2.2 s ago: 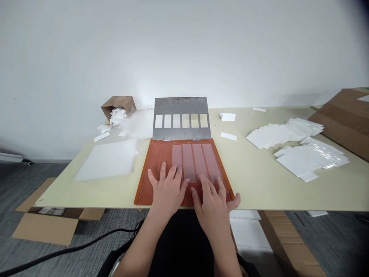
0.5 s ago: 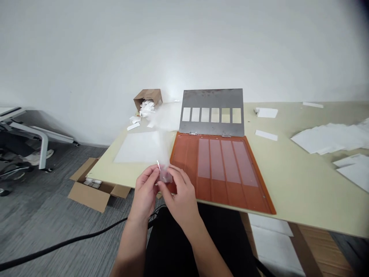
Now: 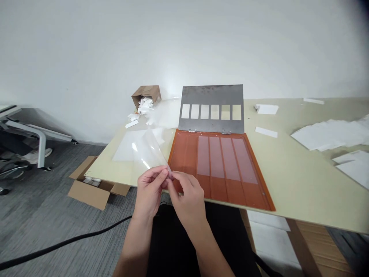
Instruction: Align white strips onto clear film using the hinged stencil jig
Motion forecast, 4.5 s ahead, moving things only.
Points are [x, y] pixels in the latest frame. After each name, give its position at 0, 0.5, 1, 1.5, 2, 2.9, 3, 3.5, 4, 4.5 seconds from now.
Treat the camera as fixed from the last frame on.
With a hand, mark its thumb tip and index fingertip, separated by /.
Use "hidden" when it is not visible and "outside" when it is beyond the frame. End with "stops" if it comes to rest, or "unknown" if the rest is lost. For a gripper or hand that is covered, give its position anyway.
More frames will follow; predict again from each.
clear backing film sheet: [150, 152] [155, 152] [159, 153] [159, 148] [163, 146] [164, 142] [162, 142] [158, 142] [155, 142] [154, 142]
translucent film strip: hidden hidden [164, 158] [172, 159] [180, 155] [188, 151] [188, 151] [190, 151] [190, 152] [188, 149]
left hand: [168, 171]/[166, 169] [169, 172]/[167, 170] [157, 166]/[159, 165] [171, 176]/[165, 155] [169, 172]/[162, 152] [172, 156]/[162, 142] [169, 154]/[160, 142] [164, 156]/[156, 144] [161, 157]/[152, 143] [161, 159]/[151, 146]
right hand: [171, 180]/[170, 176] [175, 179]/[167, 181] [177, 171]/[173, 175] [184, 166]/[182, 169] [191, 164]/[189, 167] [192, 172]/[189, 167] [188, 172]/[185, 167] [182, 171]/[186, 166] [182, 171]/[186, 163] [165, 164]/[166, 160]

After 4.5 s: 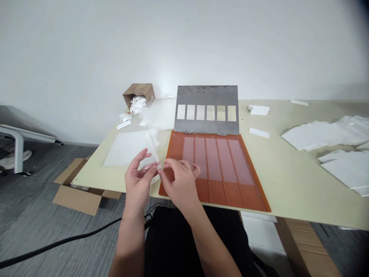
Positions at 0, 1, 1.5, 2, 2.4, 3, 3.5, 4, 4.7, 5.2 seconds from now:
clear backing film sheet: [150, 147] [157, 149] [156, 147] [156, 145] [154, 142] [125, 138] hidden hidden hidden hidden
translucent film strip: hidden [164, 159] [169, 159] [172, 156] [174, 158] [174, 159] [176, 158] stops
left hand: [158, 165]/[147, 150] [166, 176]/[154, 152] [160, 174]/[149, 150] [161, 165]/[144, 146] [159, 158]/[142, 143] [129, 150]/[96, 151] [134, 155]/[97, 145] [178, 140]/[174, 119] [175, 138]/[174, 121] [176, 136]/[175, 121]
right hand: [162, 170]/[163, 166] [174, 168]/[168, 169] [177, 169]/[172, 169] [180, 175]/[174, 174] [180, 177]/[174, 176] [173, 178]/[173, 179] [172, 180]/[173, 178] [186, 171]/[188, 167] stops

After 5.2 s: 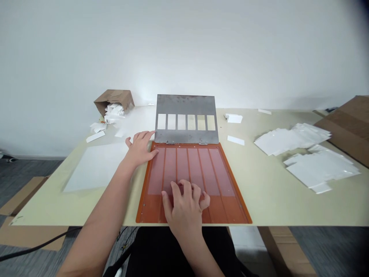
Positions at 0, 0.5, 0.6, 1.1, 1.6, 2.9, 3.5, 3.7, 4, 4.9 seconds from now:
hinged metal stencil lid: [186, 119] [186, 119] [186, 119] [186, 119] [186, 119] [183, 123] [183, 165] [183, 168] [183, 171] [185, 176]
left hand: [157, 149]/[156, 133] [159, 144]/[157, 133] [159, 144]/[158, 132] [159, 144]/[158, 133] [155, 142]/[156, 132] [148, 139]/[133, 120] [151, 152]/[136, 126] [151, 150]/[138, 126] [152, 155]/[143, 128] [107, 138]/[103, 122]
right hand: [168, 191]/[173, 186] [187, 193]/[190, 184] [202, 189]/[208, 179] [206, 182]/[215, 173] [200, 147]/[200, 141] [197, 101]/[205, 93] [199, 188]/[195, 165] [200, 195]/[195, 175] [200, 192]/[194, 183] [199, 199]/[200, 198]

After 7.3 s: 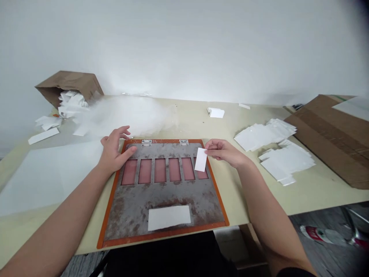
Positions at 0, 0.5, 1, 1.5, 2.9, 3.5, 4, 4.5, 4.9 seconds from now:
white strip: [201, 159] [203, 166] [203, 167] [202, 168] [202, 172] stops
small stack of white strips: [216, 113] [216, 113] [216, 113] [216, 113] [161, 135] [147, 145] [149, 142] stops
left hand: [135, 146]/[130, 128] [136, 146]/[130, 128] [137, 146]/[130, 127] [137, 145]/[130, 127] [141, 151]/[137, 135] [143, 149]/[148, 134] stops
right hand: [205, 152]/[208, 151] [203, 158]/[203, 157] [203, 158]/[202, 157] [203, 161]/[202, 158] [167, 132]/[167, 127] [157, 141]/[154, 138] [160, 142]/[158, 144] [196, 153]/[197, 152] [194, 158]/[194, 157]

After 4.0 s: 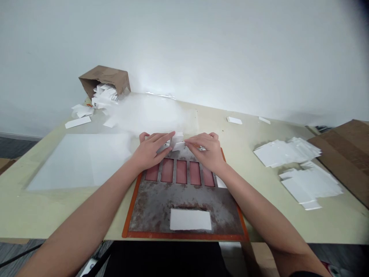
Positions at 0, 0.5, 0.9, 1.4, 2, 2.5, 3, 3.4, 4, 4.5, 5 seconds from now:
white strip: hidden [217, 168] [213, 172] [213, 173] [212, 173] [211, 174] [211, 174] [211, 174] [210, 178] stops
right hand: [188, 142]/[185, 145] [221, 159]/[221, 158] [217, 164]/[217, 163] [217, 164]/[216, 164] [214, 165]/[213, 165] [213, 168]/[213, 165] [216, 177]/[214, 166] [216, 178]/[213, 165] [210, 165]/[208, 156] [191, 149]/[184, 137] [197, 152]/[197, 151]

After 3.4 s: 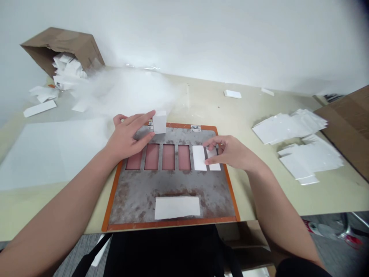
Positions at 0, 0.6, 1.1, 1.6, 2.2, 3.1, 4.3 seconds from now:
white strip: hidden hidden hidden [171, 145] [184, 158] [183, 159] [181, 162]
right hand: [205, 163]/[203, 148] [198, 148]/[196, 138] [176, 131]/[166, 118] [179, 135]/[181, 134] [186, 147]/[188, 147] [189, 148]/[189, 145] [173, 136]/[165, 118]

